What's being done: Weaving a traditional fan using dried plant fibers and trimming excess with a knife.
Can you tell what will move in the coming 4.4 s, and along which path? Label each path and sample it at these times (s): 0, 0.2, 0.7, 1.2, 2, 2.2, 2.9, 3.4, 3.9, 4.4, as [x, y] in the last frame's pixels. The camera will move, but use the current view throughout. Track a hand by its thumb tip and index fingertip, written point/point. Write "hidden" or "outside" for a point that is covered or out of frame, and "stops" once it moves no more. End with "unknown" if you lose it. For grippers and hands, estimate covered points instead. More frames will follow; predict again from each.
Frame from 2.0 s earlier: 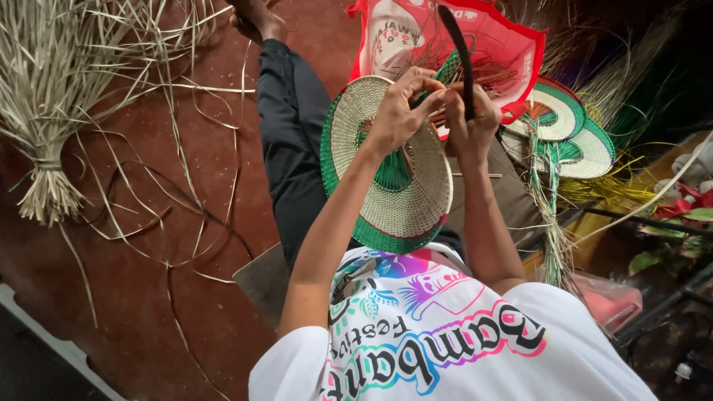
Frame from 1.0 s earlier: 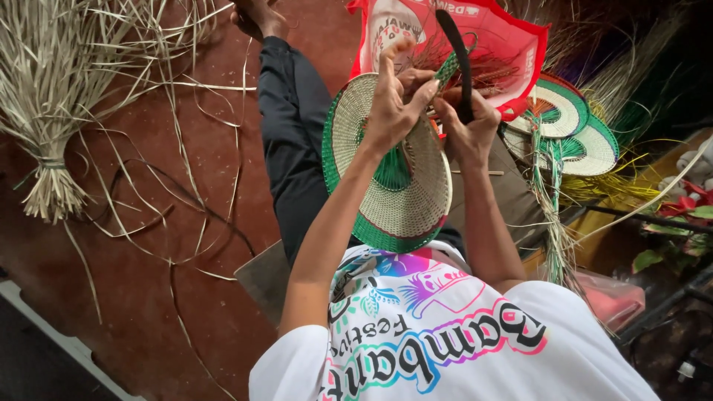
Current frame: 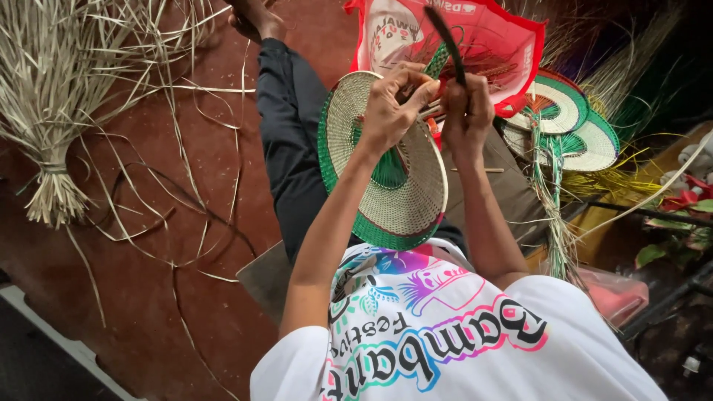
green and cream woven fan: [385, 164] [385, 163] [384, 164] [384, 164] [392, 160] [391, 160] [392, 157] [370, 166] stops
long dark knife: [458, 67] [448, 66] [444, 65] [437, 65] [504, 63] [503, 64] [504, 71] [491, 73] [459, 76] [444, 68]
left hand: [436, 90]/[433, 94] [435, 90]/[430, 96] [434, 93]/[430, 96] [436, 98]/[433, 99] [440, 59]/[437, 71] [431, 66]/[429, 46] [443, 75]/[444, 60] [424, 79]/[415, 50] [412, 85]/[407, 78] [415, 83]/[413, 87]
right hand: [458, 85]/[454, 87] [448, 83]/[447, 83] [445, 83]/[442, 83] [443, 81]/[437, 77] [490, 86]/[491, 84] [492, 85]/[489, 83] [495, 90]/[492, 90] [481, 94]/[481, 87] [442, 98]/[443, 92] [425, 86]/[433, 82]

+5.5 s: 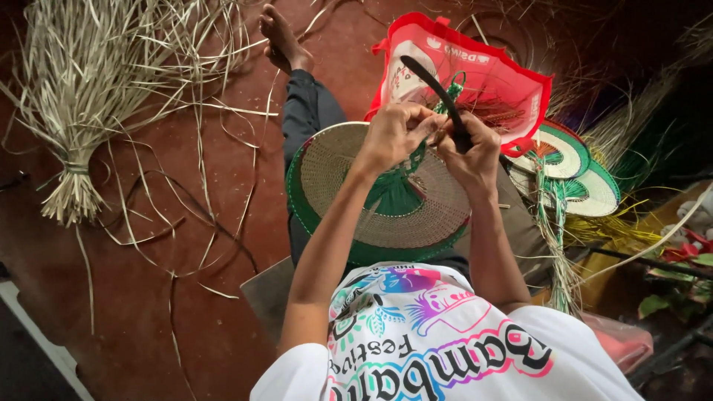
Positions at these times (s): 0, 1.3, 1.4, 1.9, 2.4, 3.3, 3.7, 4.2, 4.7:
long dark knife: [451, 109] [454, 123] [450, 130] [469, 124] [486, 129] [501, 121] [477, 104] [469, 102] [462, 103]
left hand: [441, 120]/[441, 126] [444, 117]/[440, 135] [442, 118]/[439, 133] [443, 116]/[438, 132] [457, 121]/[450, 131] [461, 121]/[456, 132] [459, 128]/[454, 137] stops
right hand: [441, 134]/[441, 135] [445, 132]/[449, 143] [445, 134]/[449, 145] [461, 130]/[464, 145] [476, 134]/[469, 145] [499, 137]/[478, 145] [480, 124]/[466, 132] [471, 122]/[458, 136] [464, 124]/[458, 139]

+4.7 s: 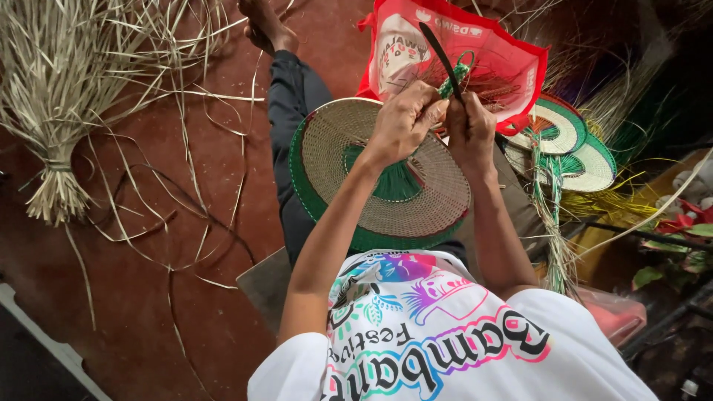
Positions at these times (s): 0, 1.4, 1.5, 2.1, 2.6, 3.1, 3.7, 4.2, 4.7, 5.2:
long dark knife: [452, 78] [451, 82] [451, 83] [463, 84] [467, 88] [497, 72] [492, 66] [453, 84] [447, 85] [445, 82]
right hand: [455, 100]/[449, 116] [452, 104]/[451, 118] [453, 104]/[451, 119] [465, 104]/[456, 114] [454, 107]/[452, 114] [477, 92]/[474, 97] [482, 74]/[482, 61] [457, 99]/[446, 104] [450, 98]/[443, 109] [449, 97]/[450, 107]

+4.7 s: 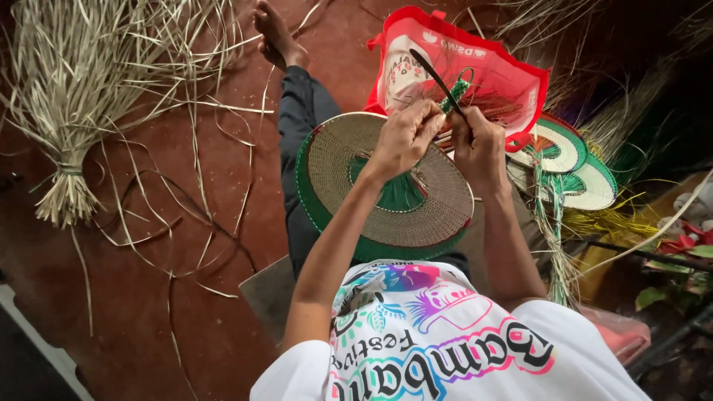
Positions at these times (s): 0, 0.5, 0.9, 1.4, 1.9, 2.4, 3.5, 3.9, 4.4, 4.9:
green and cream woven fan: [390, 188] [388, 188] [391, 188] [388, 189] [322, 125] [307, 112] [440, 124] [473, 123] [473, 114] [432, 128]
long dark knife: [452, 102] [451, 99] [468, 98] [520, 79] [509, 107] [485, 111] [541, 131] [582, 136] [591, 144] [583, 147]
left hand: [442, 119]/[441, 128] [442, 115]/[445, 125] [444, 127]/[449, 123] [450, 119]/[435, 85] [228, 79]/[216, 60] [211, 141]/[221, 134] [381, 129]/[376, 131] [409, 128]/[413, 126] [395, 138]/[404, 136] [426, 160]/[422, 153]
right hand: [455, 114]/[449, 124] [454, 114]/[455, 122] [456, 112]/[453, 117] [506, 65]/[508, 59] [498, 111]/[499, 102] [476, 118]/[470, 116] [533, 137]/[525, 133] [563, 140]/[561, 133] [573, 148]/[571, 138] [567, 148]/[565, 141]

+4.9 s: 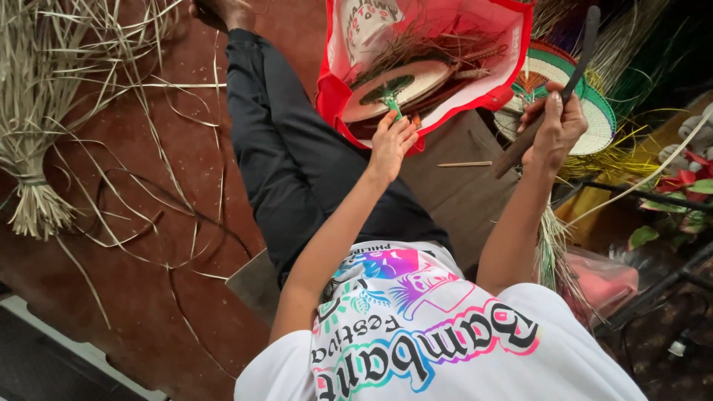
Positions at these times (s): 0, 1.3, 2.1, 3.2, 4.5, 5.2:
long dark knife: [569, 89] hidden hidden hidden [420, 27] [410, 36]
orange-centered woven fan with long loose fibers: [538, 81] [531, 82] hidden [307, 70] [297, 157] [296, 166]
left hand: [399, 122]/[397, 113] [332, 141]/[338, 133] [315, 148]/[319, 141] [306, 163]/[296, 131] [126, 152]/[112, 110] [146, 149]/[114, 125]
right hand: [551, 92]/[548, 84] [519, 169]/[530, 171] unknown

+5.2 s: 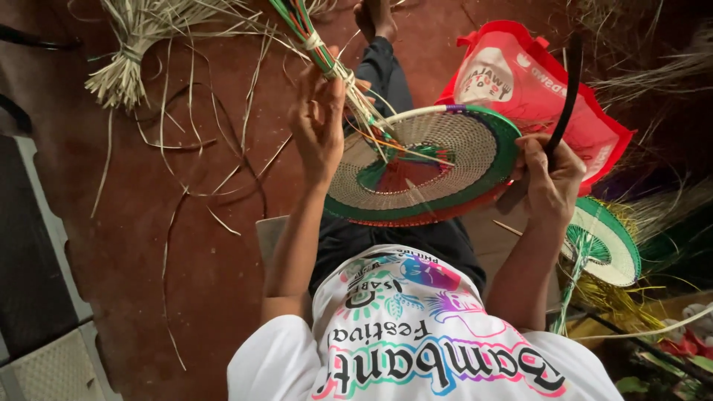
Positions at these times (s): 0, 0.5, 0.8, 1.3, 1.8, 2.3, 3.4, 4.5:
long dark knife: [564, 120] [627, 127] [459, 62] [462, 34] [540, 109] [545, 155] [452, 158] [511, 127]
orange-centered woven fan with long loose fibers: [414, 167] [408, 221] [430, 222] [436, 220] [397, 161] [325, 114] [362, 115] [379, 135]
left hand: [341, 85]/[335, 53] [333, 108]/[360, 81] [390, 128]/[416, 107] [402, 136]/[419, 103] [339, 82]/[327, 85] [261, 34]/[247, 31] [314, 136]/[329, 120] [400, 69]/[394, 51]
right hand: [532, 144]/[525, 140] [585, 144]/[574, 136] [439, 92]/[425, 97] [430, 55]/[427, 67] [519, 117]/[511, 126] [523, 170]/[514, 170] [428, 197]/[429, 190] [474, 161]/[480, 158]

